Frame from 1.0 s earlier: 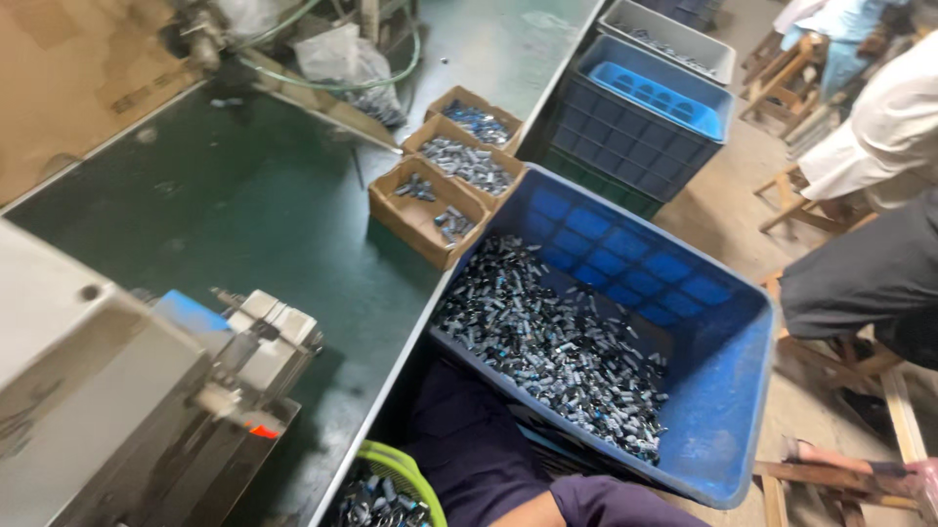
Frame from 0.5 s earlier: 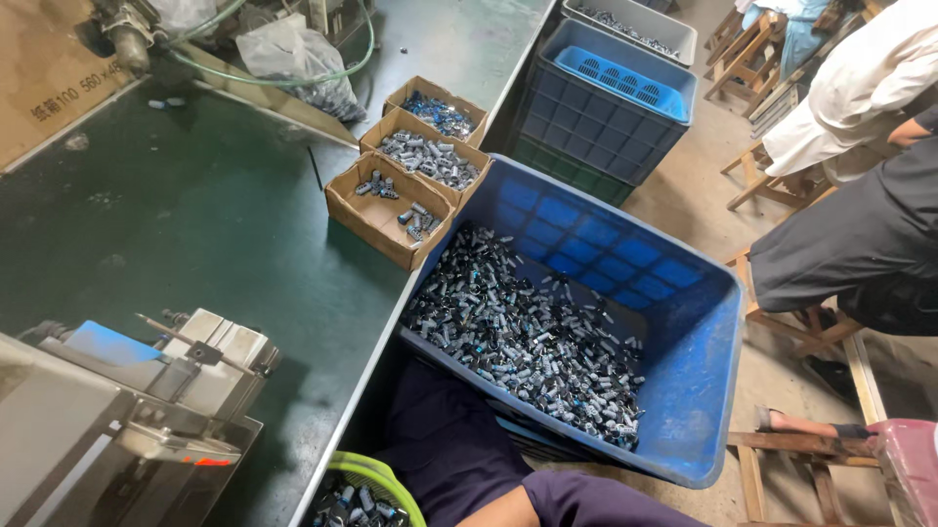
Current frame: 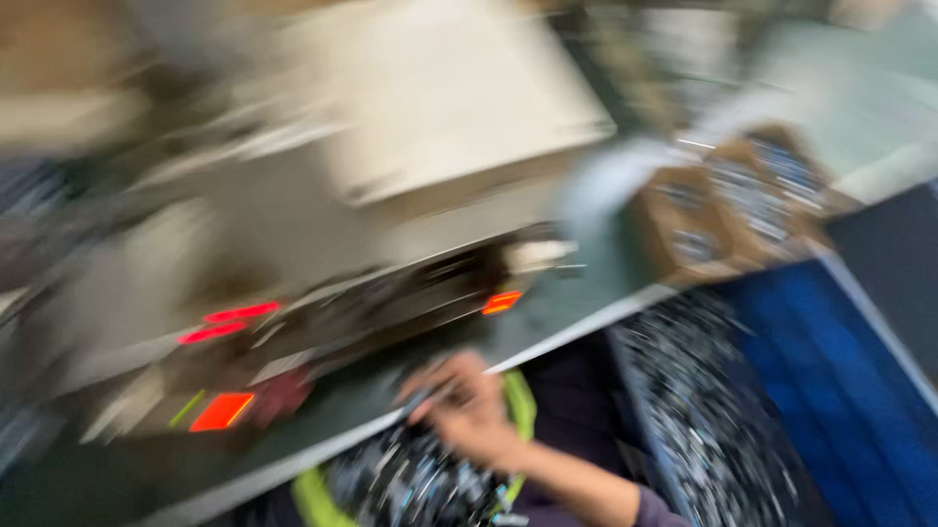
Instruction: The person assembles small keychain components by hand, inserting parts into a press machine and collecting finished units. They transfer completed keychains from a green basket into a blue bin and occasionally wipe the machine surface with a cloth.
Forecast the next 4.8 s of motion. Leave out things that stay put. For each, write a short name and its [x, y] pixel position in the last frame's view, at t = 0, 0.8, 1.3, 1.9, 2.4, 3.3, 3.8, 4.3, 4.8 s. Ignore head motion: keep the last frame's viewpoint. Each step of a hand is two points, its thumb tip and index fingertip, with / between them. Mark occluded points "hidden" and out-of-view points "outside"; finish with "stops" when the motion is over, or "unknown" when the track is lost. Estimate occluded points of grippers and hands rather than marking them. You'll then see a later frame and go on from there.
small grey and blue keychain part: [418, 400] [366, 278] hidden hidden hidden hidden hidden hidden hidden
small grey and blue keychain part: hidden hidden hidden hidden hidden [411, 498] [404, 516] [413, 494] [398, 317]
left hand: outside/[132, 496] outside outside outside outside outside outside outside/[395, 520] outside
right hand: [426, 400]/[431, 384] [388, 272]/[374, 273] [415, 441]/[386, 439] [396, 468]/[379, 441] [426, 460]/[415, 445] [429, 499]/[415, 493] [414, 512]/[396, 500] [428, 491]/[430, 470] [397, 312]/[412, 305]

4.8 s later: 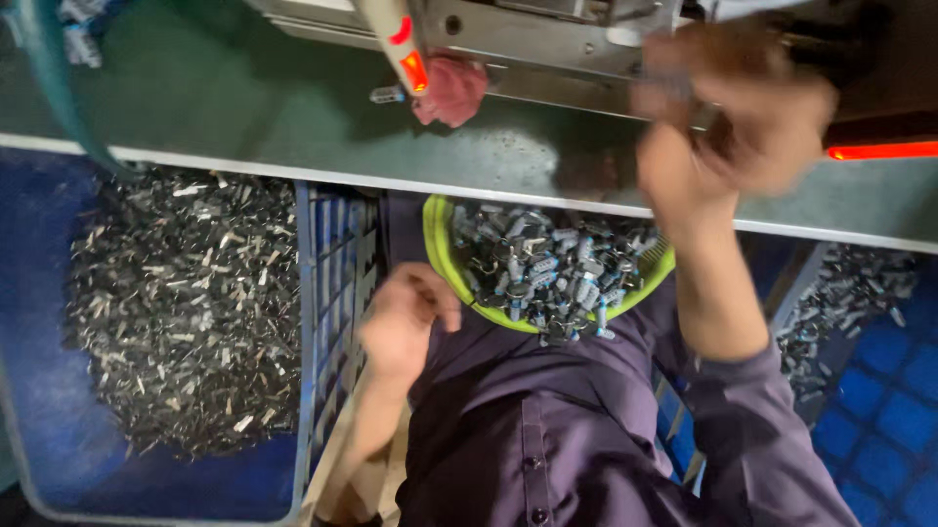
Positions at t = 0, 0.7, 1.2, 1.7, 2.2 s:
left hand: [414, 287]/[435, 283] [482, 258]/[488, 242] [505, 268]/[494, 251] [504, 280]/[506, 274] [487, 289]/[494, 281]
right hand: [665, 71]/[714, 75] [582, 248]/[582, 244] [527, 267]/[540, 266] [525, 278]/[542, 266] [526, 281]/[538, 269]

